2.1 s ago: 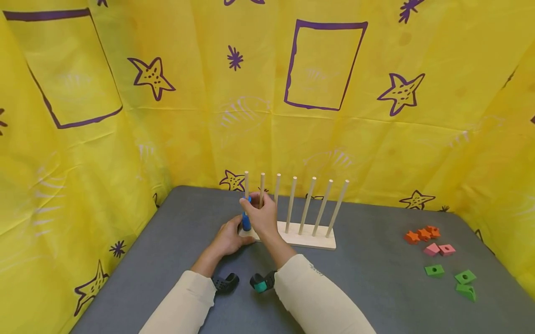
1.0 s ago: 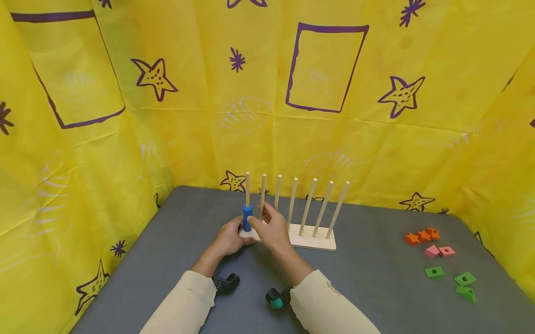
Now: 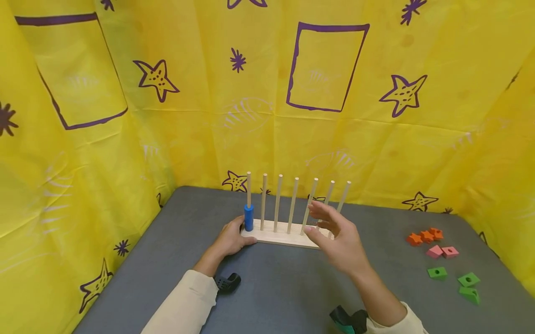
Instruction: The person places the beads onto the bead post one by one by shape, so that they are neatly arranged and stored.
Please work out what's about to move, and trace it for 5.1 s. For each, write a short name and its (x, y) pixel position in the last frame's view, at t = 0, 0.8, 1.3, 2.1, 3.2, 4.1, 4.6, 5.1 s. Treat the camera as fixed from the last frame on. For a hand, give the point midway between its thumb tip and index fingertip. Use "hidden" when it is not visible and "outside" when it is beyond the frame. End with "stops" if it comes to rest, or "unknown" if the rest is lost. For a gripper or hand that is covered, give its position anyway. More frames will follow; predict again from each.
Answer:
green diamond-shaped bead: (437, 273) (437, 273) (437, 273) (437, 273) (442, 261) (415, 229) (391, 213) (364, 193)
right hand: (306, 218) (406, 228) (457, 244) (444, 268) (438, 258) (413, 231) (393, 214) (363, 195)

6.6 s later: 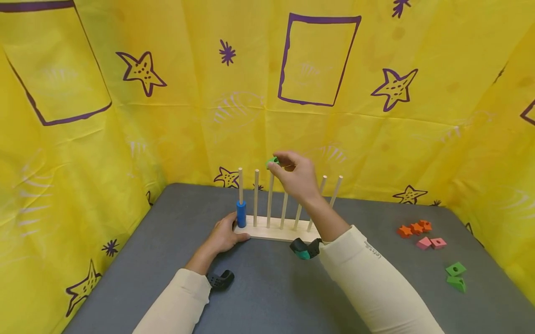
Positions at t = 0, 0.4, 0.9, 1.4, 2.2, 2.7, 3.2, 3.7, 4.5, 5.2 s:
green diamond-shaped bead: (273, 162) (272, 166) (272, 172) (269, 182) (267, 198) (267, 208) (266, 216) (266, 222) (266, 225) (268, 226)
right hand: (267, 159) (265, 164) (265, 170) (267, 174) (265, 192) (265, 200) (265, 210) (265, 217) (267, 218) (284, 200)

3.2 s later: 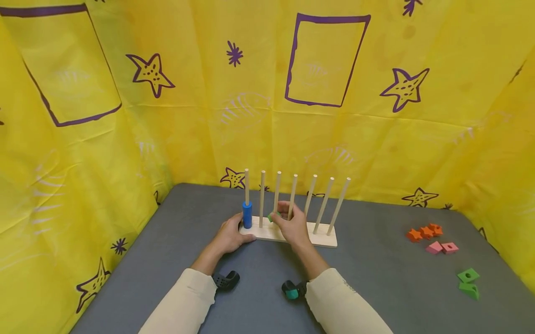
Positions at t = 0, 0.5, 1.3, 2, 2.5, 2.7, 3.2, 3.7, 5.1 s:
right hand: (271, 211) (271, 218) (273, 219) (290, 201) (325, 200) (344, 201) (407, 208) (481, 226) (474, 287)

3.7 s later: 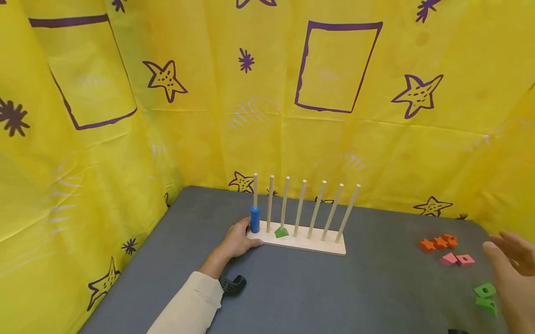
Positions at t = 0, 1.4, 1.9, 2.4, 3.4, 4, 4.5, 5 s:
green diamond-shaped bead: (487, 305) (482, 301) hidden hidden (446, 229) (397, 199) (361, 184) (321, 172)
right hand: (500, 238) (492, 303) unknown

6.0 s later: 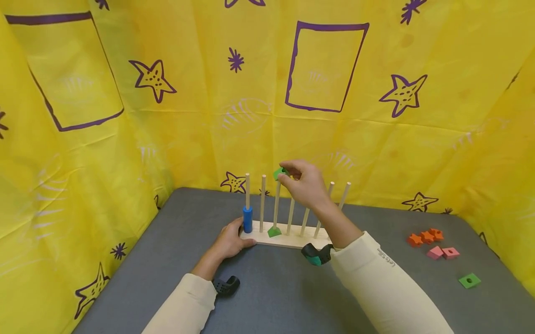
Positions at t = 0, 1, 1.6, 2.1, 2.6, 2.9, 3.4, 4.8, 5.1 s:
green diamond-shaped bead: (280, 173) (275, 186) (274, 197) (273, 209) (273, 216) (273, 221) (273, 226) stops
right hand: (275, 170) (273, 179) (275, 189) (274, 200) (273, 209) (272, 214) (272, 220) (316, 205) (342, 207)

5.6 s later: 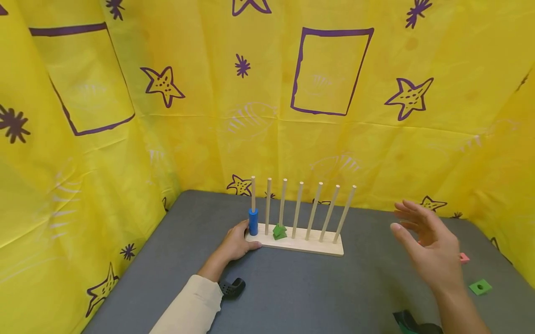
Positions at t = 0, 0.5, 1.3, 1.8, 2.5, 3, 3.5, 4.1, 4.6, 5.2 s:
green diamond-shaped bead: (481, 288) (481, 288) (481, 288) (481, 288) (482, 285) (479, 285) (480, 278) (475, 275) (477, 259) (447, 228)
right hand: (399, 216) (456, 225) (504, 252) (503, 264) (484, 284) (488, 279) (486, 272) (485, 265) (477, 259) (443, 226)

